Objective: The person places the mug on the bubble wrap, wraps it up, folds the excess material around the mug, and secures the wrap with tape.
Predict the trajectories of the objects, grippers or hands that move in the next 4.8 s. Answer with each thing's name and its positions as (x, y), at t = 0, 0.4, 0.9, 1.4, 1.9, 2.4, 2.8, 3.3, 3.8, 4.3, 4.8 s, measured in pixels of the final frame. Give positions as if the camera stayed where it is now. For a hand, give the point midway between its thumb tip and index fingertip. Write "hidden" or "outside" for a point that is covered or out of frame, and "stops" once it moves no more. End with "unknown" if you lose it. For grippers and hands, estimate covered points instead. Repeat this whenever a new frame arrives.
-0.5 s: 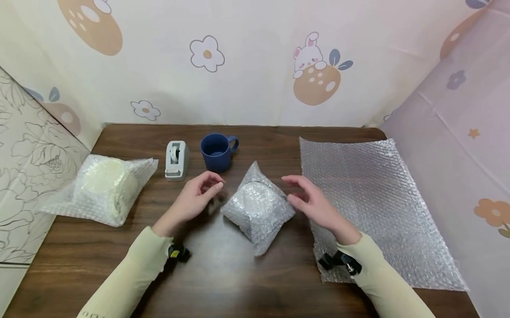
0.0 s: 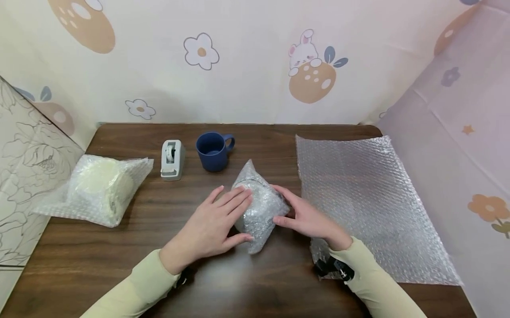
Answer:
bubble-wrapped grey-white mug: (255, 206) (236, 209) (197, 207) (171, 202) (165, 193) (164, 186) (162, 190) (145, 205) (131, 204) stops
bubble wrap sheet: (365, 208) (365, 208) (365, 208) (365, 208) (365, 208) (365, 208) (365, 208) (365, 208) (363, 206) (335, 204) (304, 209)
left hand: (260, 219) (247, 223) (209, 219) (178, 208) (170, 196) (169, 185) (163, 197) (133, 212) (138, 216) (175, 206) (218, 216)
right hand: (279, 202) (263, 214) (224, 216) (193, 208) (197, 200) (239, 196) (287, 199) (327, 201) (337, 213) (317, 224) (301, 242)

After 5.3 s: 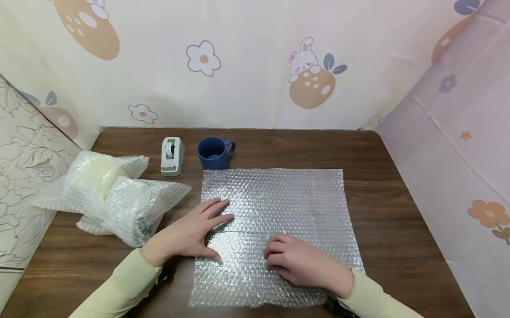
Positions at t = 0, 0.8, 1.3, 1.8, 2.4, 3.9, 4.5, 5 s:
bubble wrap sheet: (275, 234) (255, 226) (256, 224) stops
blue mug: (213, 155) (213, 155) (213, 155) (213, 155) (213, 154) (250, 177) (256, 200) (257, 202)
left hand: (234, 239) (217, 229) (218, 228) (218, 228) (217, 226) (218, 225) (220, 224) (221, 207)
right hand: (280, 272) (260, 233) (245, 155) (234, 145) (234, 144) (277, 186) (282, 214) (281, 217)

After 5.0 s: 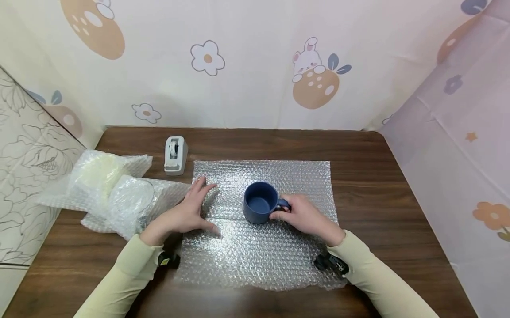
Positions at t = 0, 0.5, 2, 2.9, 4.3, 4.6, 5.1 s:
left hand: (224, 207) (211, 179) (260, 186) (275, 205) (270, 211) stops
right hand: (284, 218) (287, 217) (281, 210) (283, 208) (274, 186) (274, 176) (291, 163)

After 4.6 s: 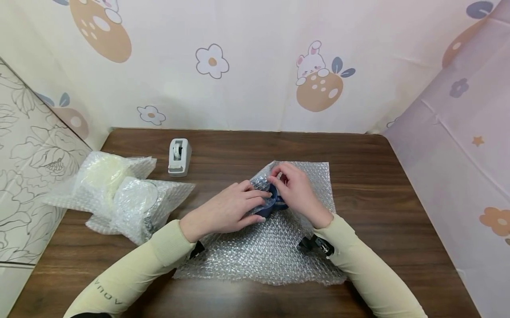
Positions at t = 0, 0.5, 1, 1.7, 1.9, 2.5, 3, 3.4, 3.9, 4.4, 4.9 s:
right hand: (277, 179) (294, 165) (304, 175) (307, 191) (313, 191) (333, 175) (324, 175) (308, 175) (290, 186) (327, 165) (296, 179)

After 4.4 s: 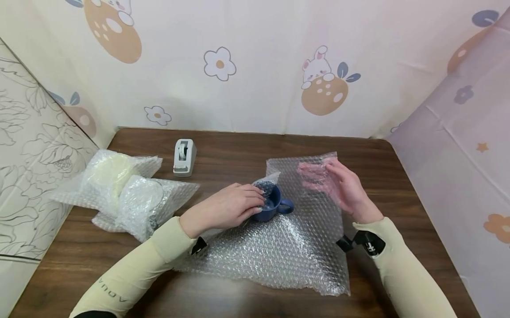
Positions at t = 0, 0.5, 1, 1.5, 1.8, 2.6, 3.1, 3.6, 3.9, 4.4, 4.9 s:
bubble wrap sheet: (276, 232) (271, 234) (268, 235) stops
left hand: (271, 209) (271, 209) (266, 205) (272, 201) (270, 206) (266, 210) (260, 205) (267, 210) (273, 208) (234, 208) (218, 235)
right hand: (332, 168) (301, 181) (279, 191) (275, 198) (270, 207) (297, 204) (290, 204) (284, 205) (280, 204) (278, 204) (276, 204)

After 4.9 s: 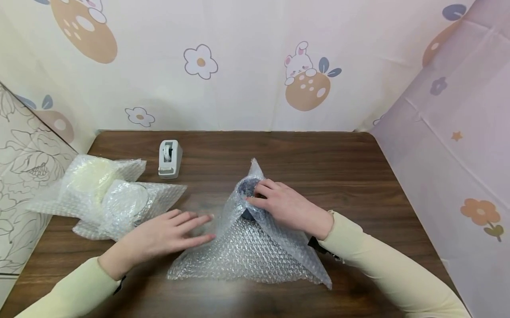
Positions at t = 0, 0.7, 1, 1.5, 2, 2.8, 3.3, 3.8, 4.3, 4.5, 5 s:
bubble wrap sheet: (253, 234) (260, 234) (267, 232) (271, 230) (271, 229) (275, 226) (275, 225) (274, 226) (274, 227) (270, 221) (260, 207)
left hand: (206, 235) (215, 245) (234, 224) (255, 184) (259, 193) (263, 213) stops
right hand: (263, 201) (263, 201) (263, 202) (269, 204) (268, 203) (291, 192) (317, 224) (310, 254) (307, 253) (300, 238) (272, 194)

